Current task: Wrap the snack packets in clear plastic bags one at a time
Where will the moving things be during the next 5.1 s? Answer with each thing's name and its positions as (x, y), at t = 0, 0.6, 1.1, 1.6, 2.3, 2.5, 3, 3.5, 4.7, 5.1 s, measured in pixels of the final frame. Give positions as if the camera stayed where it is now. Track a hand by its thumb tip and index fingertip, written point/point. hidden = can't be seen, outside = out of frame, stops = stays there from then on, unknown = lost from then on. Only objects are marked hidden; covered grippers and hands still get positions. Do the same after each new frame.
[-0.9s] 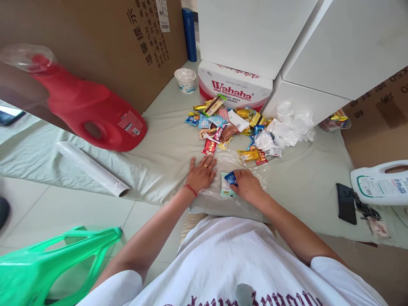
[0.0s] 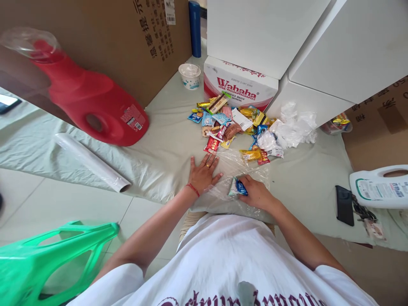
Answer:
blue and pale green snack packets: (237, 187) (228, 178) (235, 179) (241, 180) (236, 178) (236, 178) (236, 178) (230, 182) stops
clear plastic bag: (233, 169) (233, 169) (244, 184) (256, 191) (251, 174) (244, 173) (248, 168) (240, 173) (238, 173) (233, 172)
left hand: (221, 173)/(220, 158) (219, 174)/(217, 159) (213, 205)/(222, 186) (221, 192)/(244, 188) (210, 181)/(206, 183) (209, 175)/(207, 176) (226, 180)/(222, 173) (207, 180)/(205, 187) (204, 188)/(203, 191) (211, 196)/(213, 178)
right hand: (242, 195)/(238, 182) (234, 185)/(231, 170) (246, 214)/(244, 196) (254, 204)/(248, 204) (255, 176)/(250, 178) (255, 178)/(254, 180) (260, 178)/(252, 174) (234, 188)/(230, 176) (238, 177)/(236, 179) (234, 174)/(234, 176)

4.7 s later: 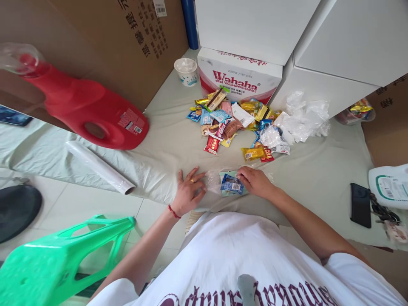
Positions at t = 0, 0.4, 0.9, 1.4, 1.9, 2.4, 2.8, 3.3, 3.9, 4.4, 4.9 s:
blue and pale green snack packets: (231, 183) (229, 182) (222, 185) (224, 190) (233, 202) (235, 197) (239, 196) (234, 188) (233, 187) (236, 186) (230, 184)
clear plastic bag: (229, 181) (229, 178) (227, 182) (232, 186) (232, 188) (227, 185) (234, 182) (237, 189) (240, 190) (243, 194) (230, 184)
left hand: (204, 189)/(204, 192) (211, 197)/(212, 179) (207, 182)/(205, 186) (205, 180)/(205, 186) (203, 183)/(203, 190) (205, 195)/(207, 192) (231, 196)/(237, 191) (218, 192)/(221, 195) (226, 187)/(226, 193) (234, 193)/(242, 185) (233, 189)/(229, 182)
right hand: (238, 177)/(237, 179) (235, 174)/(235, 176) (219, 186)/(218, 177) (222, 201)/(212, 182) (225, 202)/(215, 189) (240, 183)/(232, 167) (241, 169)/(241, 171) (233, 202)/(223, 191) (230, 200)/(223, 194) (255, 194)/(257, 190) (238, 185)/(236, 187)

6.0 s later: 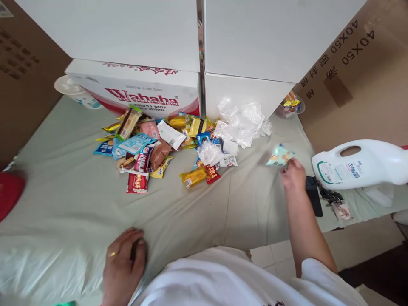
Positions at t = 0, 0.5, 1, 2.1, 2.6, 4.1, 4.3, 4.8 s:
blue and pale green snack packets: (280, 156) (284, 139) (287, 125) stops
clear plastic bag: (280, 156) (284, 139) (287, 125) stops
clear plastic bag: hidden hidden (261, 129) (166, 222) (179, 212) (168, 218) (171, 220) (174, 215)
left hand: (144, 241)/(146, 234) (145, 242)/(144, 238) (145, 242)/(146, 237) (169, 234)/(175, 222) (158, 222)/(160, 222) (143, 213)/(144, 216) (145, 213)/(147, 215) (164, 228)/(163, 215)

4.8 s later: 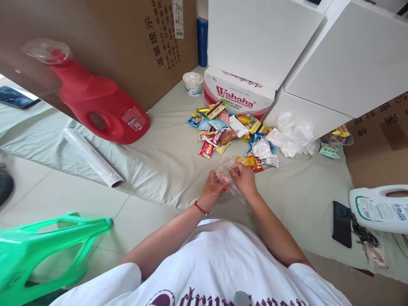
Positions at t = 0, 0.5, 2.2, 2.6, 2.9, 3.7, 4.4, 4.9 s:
clear plastic bag: (231, 177) (237, 182) (239, 193) (233, 193) (233, 190) (226, 189) (233, 188) (226, 188)
left hand: (230, 178)/(223, 174) (213, 176)/(210, 174) (226, 176)/(219, 176) (210, 171)/(206, 179) (209, 171)/(208, 185) (201, 162)/(193, 165) (213, 172)/(218, 167) (219, 185)/(216, 183)
right hand: (229, 169)/(231, 170) (261, 189)/(261, 193) (267, 194)/(265, 196) (261, 189)/(260, 192) (264, 186)/(264, 183) (214, 222)/(205, 212) (222, 226)/(214, 221) (225, 194)/(223, 177)

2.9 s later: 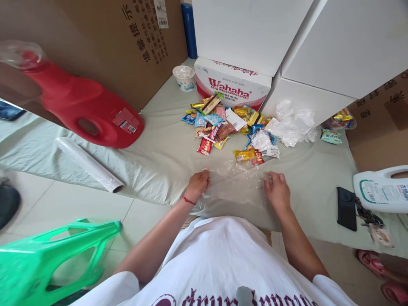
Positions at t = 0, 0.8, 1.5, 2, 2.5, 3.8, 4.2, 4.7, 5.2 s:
clear plastic bag: (235, 184) (229, 185) (237, 184) (229, 185) (218, 186) (226, 179) (228, 184) (229, 189) (221, 186)
left hand: (209, 168)/(209, 182) (200, 160)/(193, 163) (214, 168)/(218, 163) (220, 181)/(217, 179) (195, 195)/(185, 202) (214, 164)/(215, 164) (213, 174)/(216, 173) (216, 178)/(219, 167) (212, 171)/(210, 158)
right hand: (266, 178)/(266, 175) (218, 218)/(209, 209) (227, 221)/(218, 217) (227, 189)/(224, 172) (216, 190)/(218, 168) (214, 197)/(211, 177) (209, 206)/(201, 197) (237, 192)/(236, 180) (249, 161)/(245, 153)

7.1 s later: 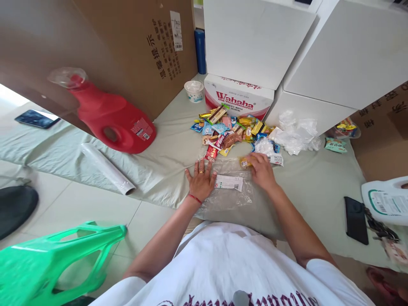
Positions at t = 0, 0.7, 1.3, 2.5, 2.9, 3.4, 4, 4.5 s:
clear plastic bag: (229, 192) (229, 192) (229, 192) (219, 174) (217, 173) (224, 175) (214, 177) (204, 177)
white snack packet: (228, 183) (214, 182) (227, 180) (226, 193) (226, 193) (227, 188) hidden hidden
yellow snack packet: (246, 162) (222, 181) (239, 177) (221, 177) (221, 177) (225, 178) (218, 178) (216, 177)
left hand: (214, 173)/(211, 162) (211, 172)/(210, 162) (205, 178)/(205, 166) (192, 178)/(192, 181) (186, 164)/(189, 159) (222, 177)/(226, 174) (215, 177)/(203, 157) (186, 178)/(188, 183)
right hand: (251, 169)/(242, 159) (226, 188)/(224, 172) (238, 186)/(235, 170) (244, 171)/(242, 174) (237, 156)/(235, 156) (225, 160)/(226, 159) (227, 184)/(216, 182) (228, 183)/(216, 184)

